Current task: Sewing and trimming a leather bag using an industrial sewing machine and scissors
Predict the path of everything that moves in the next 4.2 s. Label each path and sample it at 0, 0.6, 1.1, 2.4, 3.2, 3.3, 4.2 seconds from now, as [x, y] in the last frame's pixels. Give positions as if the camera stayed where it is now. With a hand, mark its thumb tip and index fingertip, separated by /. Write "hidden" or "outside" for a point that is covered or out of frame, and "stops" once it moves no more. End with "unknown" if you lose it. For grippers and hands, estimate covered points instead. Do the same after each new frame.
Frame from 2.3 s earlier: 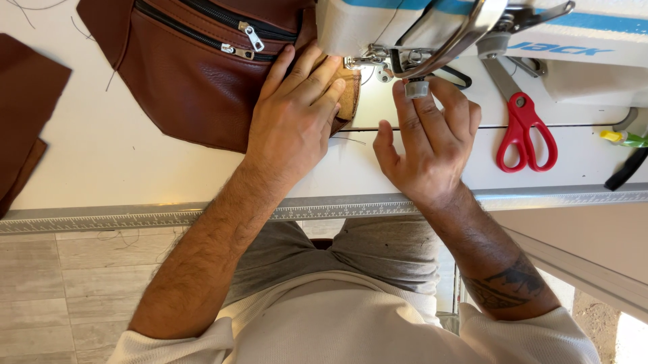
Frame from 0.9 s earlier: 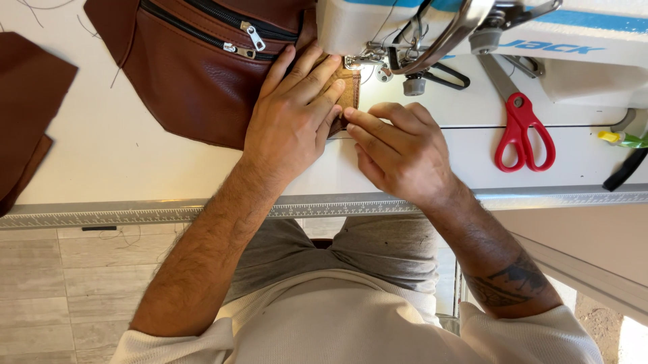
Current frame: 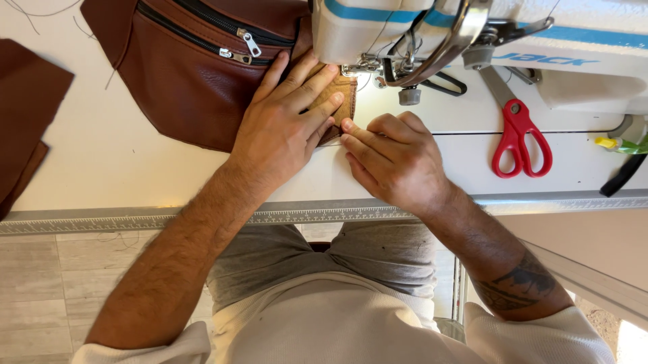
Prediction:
brown leather zippered bag: [215, 65] [212, 60] [211, 57] [206, 48] [200, 46] [200, 45] [197, 41]
left hand: [333, 113]/[340, 95] [333, 108]/[339, 92] [332, 103]/[338, 88] [330, 87]/[333, 69] [334, 71]/[325, 72] [335, 73]/[327, 70] [337, 68]/[316, 65]
right hand: [346, 144]/[344, 135] [343, 142]/[341, 127] [352, 150]/[352, 133] [343, 137]/[340, 117] [340, 139]/[344, 120] [348, 137]/[353, 119] [368, 126]/[389, 91]

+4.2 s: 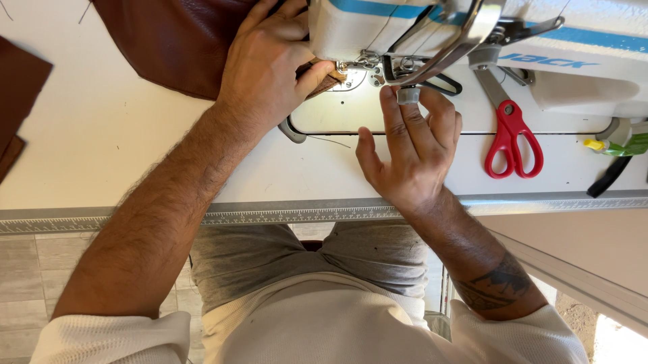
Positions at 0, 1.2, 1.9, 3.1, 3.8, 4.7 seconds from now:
brown leather zippered bag: [187, 32] [186, 39] [185, 36] [218, 46] [165, 207] [175, 223]
black thread snips: [442, 83] [442, 83] [442, 83] [442, 83] [415, 78] [255, 181]
left hand: [334, 65]/[311, 61] [330, 64]/[315, 68] [331, 59]/[311, 56] outside [108, 170]/[100, 177] [128, 206]/[125, 201]

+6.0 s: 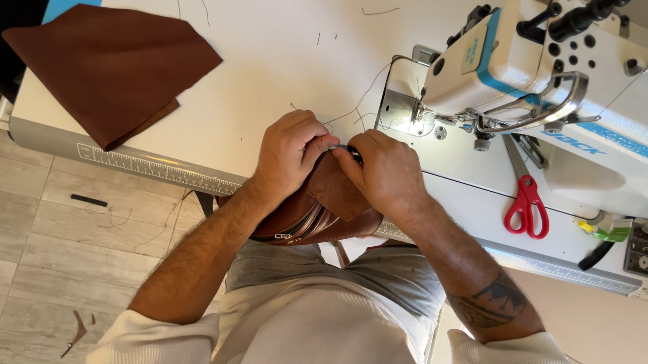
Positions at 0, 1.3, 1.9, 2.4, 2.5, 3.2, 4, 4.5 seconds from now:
brown leather zippered bag: [319, 207] [340, 204] [342, 175] [361, 195] [367, 199] [339, 179] [356, 170] [343, 153]
black thread snips: [348, 152] [496, 186] stops
left hand: [340, 135]/[323, 143] [373, 150]/[369, 147] [369, 114]/[372, 93] [375, 190]/[370, 184] [379, 193]/[383, 177] [397, 170]/[369, 153] [393, 98]/[397, 83] [400, 182]/[414, 167]
right hand: [340, 149]/[353, 151] [426, 219]/[423, 231] [420, 224]/[421, 237] [437, 226]/[446, 197] [423, 214]/[432, 190] [434, 193]/[433, 191] [426, 224]/[435, 196] [440, 201]/[429, 187]

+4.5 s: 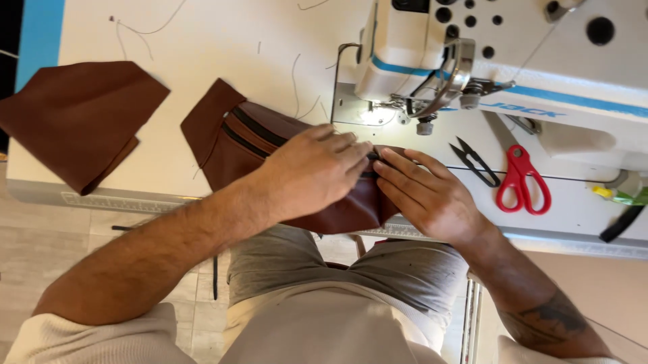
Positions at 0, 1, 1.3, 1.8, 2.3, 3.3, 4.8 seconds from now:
brown leather zippered bag: [278, 162] [287, 147] [283, 142] [275, 117] [277, 124] [295, 145] [280, 141]
left hand: [349, 180]/[359, 162] [357, 153]/[359, 146] [360, 146]/[356, 140] [347, 116]/[346, 118] [347, 123]/[346, 118] [350, 72]/[352, 62] [333, 133]/[328, 129]
right hand: [388, 195]/[376, 182] [378, 192]/[373, 176] [370, 207]/[369, 169] [367, 171]/[363, 143] [366, 181]/[363, 156] [362, 189]/[360, 163] [366, 186]/[363, 162]

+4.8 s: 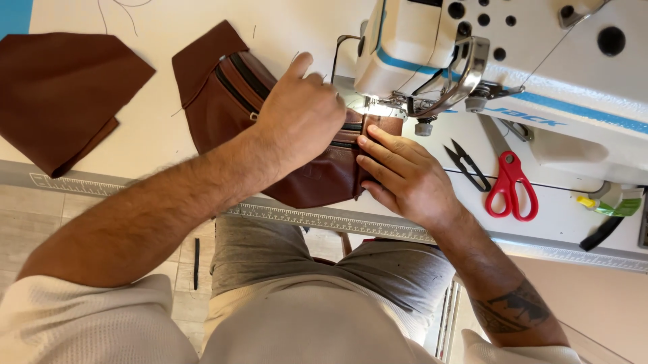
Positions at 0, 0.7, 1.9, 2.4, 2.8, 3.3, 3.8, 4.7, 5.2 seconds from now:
brown leather zippered bag: [273, 131] [264, 142] [244, 143] [249, 144] [259, 143] [279, 133] [283, 127] [276, 108] [279, 108]
left hand: [329, 126]/[324, 122] [352, 158]/[358, 143] [332, 140]/[329, 138] [336, 146]/[330, 138] [320, 152]/[312, 133] [348, 118]/[337, 117] [355, 134]/[363, 122] [348, 114]/[353, 107] [350, 116]/[354, 108]
right hand: [361, 184]/[359, 159] [373, 167]/[370, 148] [385, 141]/[388, 136] [434, 125]/[433, 129] [468, 101]/[471, 101] [383, 167]/[383, 157] [365, 171]/[370, 144] [363, 156]/[366, 128] [356, 174]/[361, 140]

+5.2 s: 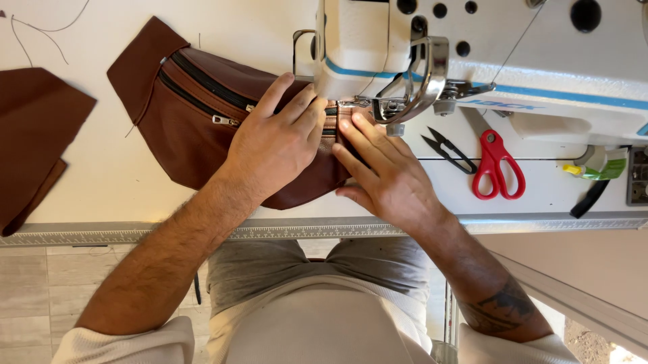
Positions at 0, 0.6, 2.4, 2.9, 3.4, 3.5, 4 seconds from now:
left hand: [317, 120]/[321, 109] [322, 127]/[325, 114] [334, 151]/[348, 112] [335, 150]/[351, 111] [338, 152]/[353, 113] [338, 153]/[353, 114] [338, 160]/[350, 122]
right hand: [334, 181]/[333, 144] [344, 172]/[337, 164] unknown

